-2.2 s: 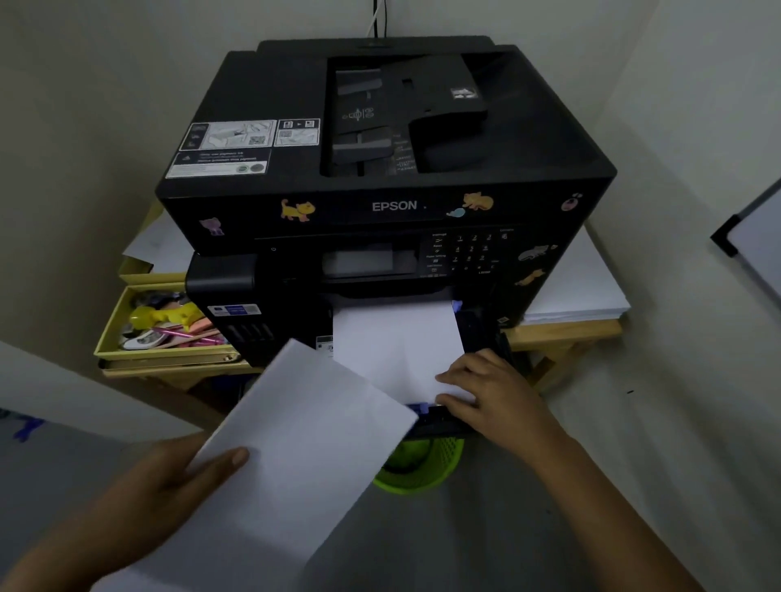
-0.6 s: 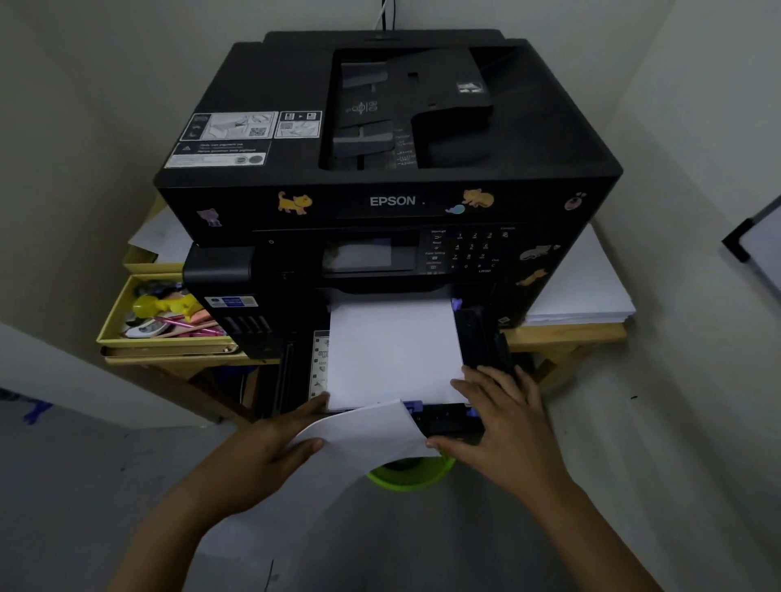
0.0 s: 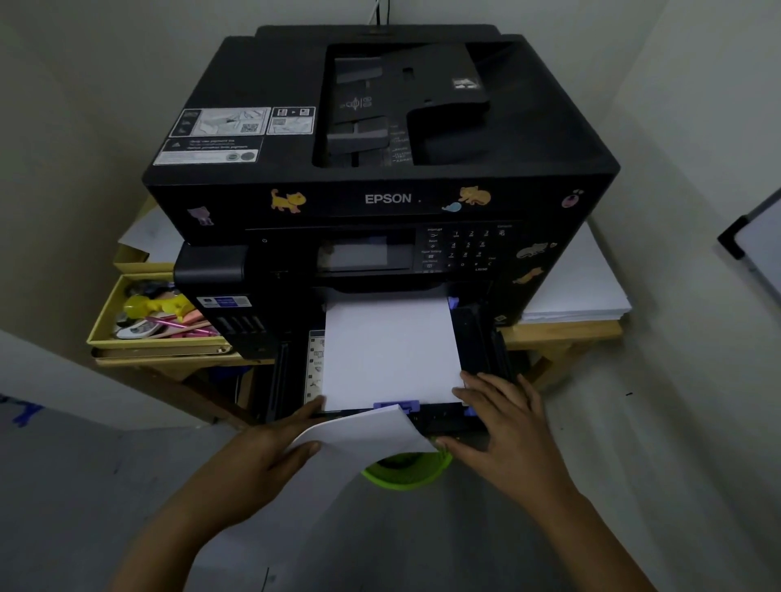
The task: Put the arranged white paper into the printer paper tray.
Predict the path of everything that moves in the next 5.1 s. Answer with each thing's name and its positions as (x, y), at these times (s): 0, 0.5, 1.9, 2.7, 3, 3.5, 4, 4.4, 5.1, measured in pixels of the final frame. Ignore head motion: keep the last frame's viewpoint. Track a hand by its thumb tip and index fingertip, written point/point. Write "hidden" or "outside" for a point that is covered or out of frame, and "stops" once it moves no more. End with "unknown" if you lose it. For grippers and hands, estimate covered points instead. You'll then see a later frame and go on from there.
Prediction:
white paper stack: (320, 470) hidden (348, 359) (359, 343) (365, 341) (352, 323) (342, 348) (352, 341) (354, 344)
white paper stack: (390, 350) (389, 351) (383, 306) (382, 297) (383, 297) (415, 292) stops
black printer paper tray: (390, 372) (391, 373) (385, 327) (387, 315) (387, 311) (412, 308) (422, 312) (458, 313) (456, 312)
right hand: (442, 437)/(458, 393) (445, 433)/(457, 400) (444, 345)/(455, 322) (445, 316)/(475, 283) (443, 312)/(474, 276) (444, 312)/(473, 279) (444, 313)/(471, 278) (444, 330)/(478, 293) (468, 321)/(494, 302)

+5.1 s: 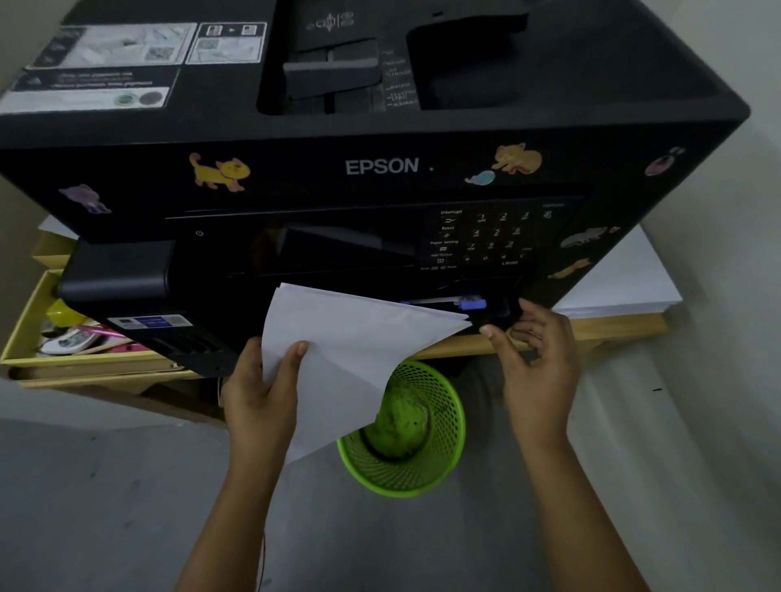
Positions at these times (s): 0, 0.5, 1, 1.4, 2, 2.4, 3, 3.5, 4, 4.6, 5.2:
white paper stack: (342, 363) (349, 341) (378, 385) (393, 420) (389, 399) (376, 350) (322, 361) (397, 482) (395, 484) (391, 493) (383, 428)
black printer paper tray: (470, 311) (481, 294) hidden hidden hidden hidden (388, 306) stops
left hand: (298, 346)/(287, 339) (303, 322)/(290, 302) (322, 376)/(313, 345) (332, 408)/(313, 367) (348, 421)/(341, 395) (334, 408)/(320, 377) (306, 431)/(284, 381) (176, 427)/(285, 422) (289, 455)/(282, 427) (286, 462)/(287, 427) (324, 467)/(316, 426)
right hand: (488, 328)/(521, 301) (482, 305)/(521, 299) (496, 360)/(446, 358) (454, 390)/(460, 354) (456, 401)/(464, 355) (470, 378)/(466, 333) (473, 411)/(467, 370) (509, 417)/(509, 384) (489, 415)/(491, 387) (485, 439)/(478, 410) (483, 435)/(479, 409)

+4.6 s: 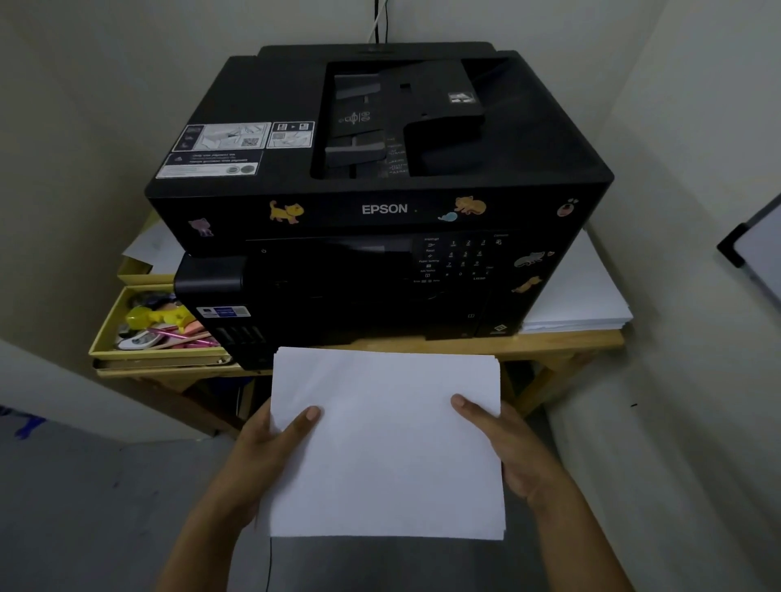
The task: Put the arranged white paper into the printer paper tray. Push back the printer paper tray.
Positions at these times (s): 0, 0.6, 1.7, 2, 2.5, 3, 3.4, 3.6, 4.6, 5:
white paper stack: (388, 442) (384, 398) (392, 452) (388, 459) (359, 462) (284, 454) (285, 455) (287, 456) (259, 354) (262, 347)
left hand: (313, 413)/(312, 394) (340, 417)/(334, 394) (353, 418)/(347, 403) (351, 418)/(341, 397) (323, 433)/(316, 414) (255, 426)/(256, 406) (257, 424)/(257, 407) (260, 424)/(261, 406) (234, 341)/(232, 319) (238, 329)/(232, 308)
right hand: (458, 401)/(456, 387) (460, 407)/(459, 391) (429, 427)/(428, 412) (422, 423)/(427, 395) (395, 420)/(393, 405) (402, 332)/(406, 334) (402, 322)/(407, 329) stops

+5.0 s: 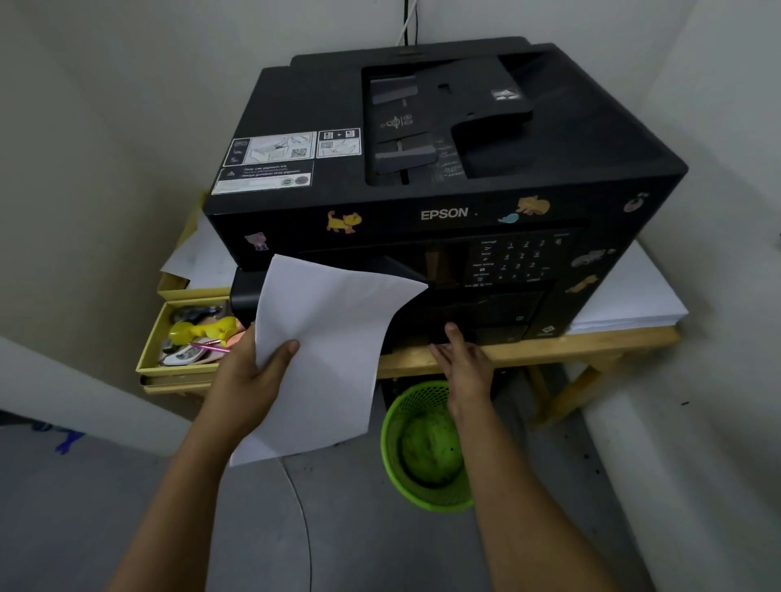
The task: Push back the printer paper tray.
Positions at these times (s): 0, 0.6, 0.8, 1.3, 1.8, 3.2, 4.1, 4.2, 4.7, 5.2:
white paper stack: (317, 360) (321, 364) (319, 375) (303, 386) (305, 390) (431, 466) (453, 432) (452, 427) (449, 424) (447, 418)
black printer paper tray: (433, 336) (433, 354) (437, 364) (437, 387) (439, 398) (525, 364) stops
left hand: (294, 343)/(285, 321) (294, 346)/(284, 324) (292, 351)/(286, 329) (271, 362)/(264, 338) (276, 364)/(273, 340) (391, 431)/(386, 419) (385, 402)/(394, 406) (387, 398)/(396, 404) (382, 390)/(381, 398) (382, 385)/(379, 384)
right hand: (449, 327)/(453, 338) (459, 375)/(455, 384) (463, 393)/(455, 405) (471, 435)/(468, 433) (476, 455)/(470, 453) (476, 434)/(475, 406) (511, 415)/(496, 412) (510, 410)/(496, 412) (505, 407)/(492, 410) (504, 402)/(488, 399)

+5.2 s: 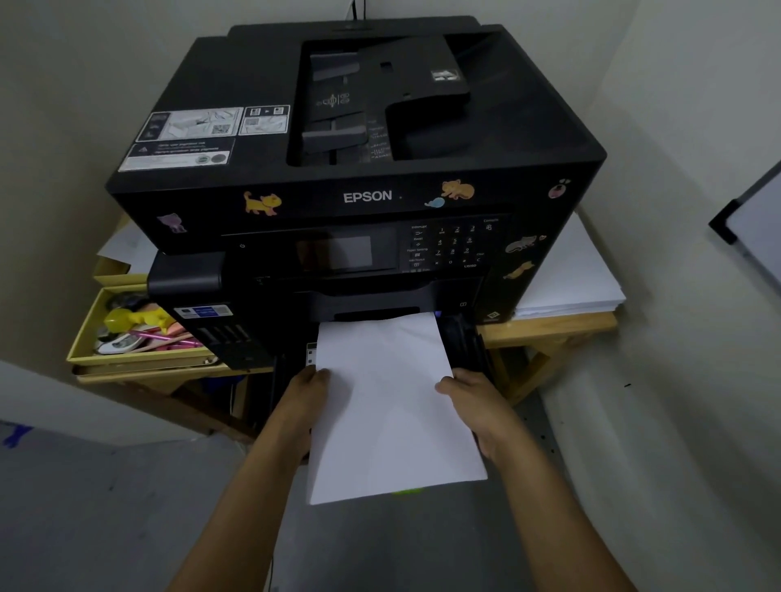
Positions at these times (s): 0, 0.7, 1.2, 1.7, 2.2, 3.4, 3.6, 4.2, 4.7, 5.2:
white paper stack: (388, 403) (390, 387) (385, 390) (380, 374) (381, 373) (379, 361) (380, 360) (381, 362) (381, 358) (379, 323)
black printer paper tray: (461, 354) (461, 354) (461, 354) (461, 354) (461, 354) (461, 354) (461, 354) (385, 401) (384, 397) (380, 344)
left hand: (325, 371)/(325, 371) (328, 369)/(338, 374) (321, 363)/(324, 363) (319, 352)/(322, 360) (320, 393)/(320, 384) (334, 395)/(315, 365) (349, 410)/(316, 371) (352, 453)/(341, 401) (349, 447)/(337, 412) (345, 359)/(332, 338)
right hand: (442, 387)/(426, 384) (439, 373)/(430, 376) (433, 377)/(427, 382) (427, 354)/(421, 354) (453, 394)/(439, 391) (439, 391)/(440, 364) (426, 410)/(438, 377) (439, 437)/(452, 386) (436, 432)/(445, 399) (425, 352)/(435, 328)

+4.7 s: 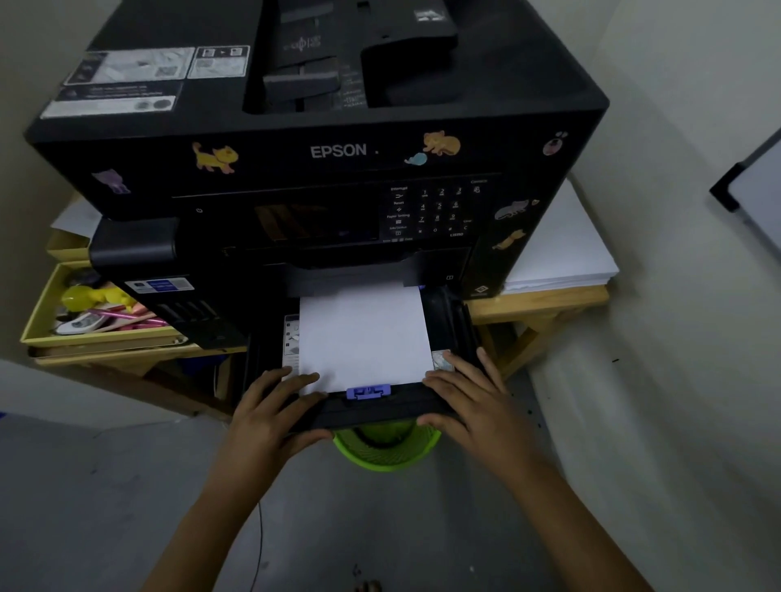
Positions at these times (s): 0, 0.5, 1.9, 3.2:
white paper stack: (362, 336) (359, 298) hidden hidden
black printer paper tray: (365, 376) (359, 316) (356, 279) (360, 287)
left hand: (328, 429)/(316, 393) (323, 337)/(309, 315) (328, 307)/(274, 256) (332, 297)/(276, 256)
right hand: (420, 411)/(430, 377) (409, 328)/(420, 304) (401, 297)/(439, 245) (402, 286)/(443, 242)

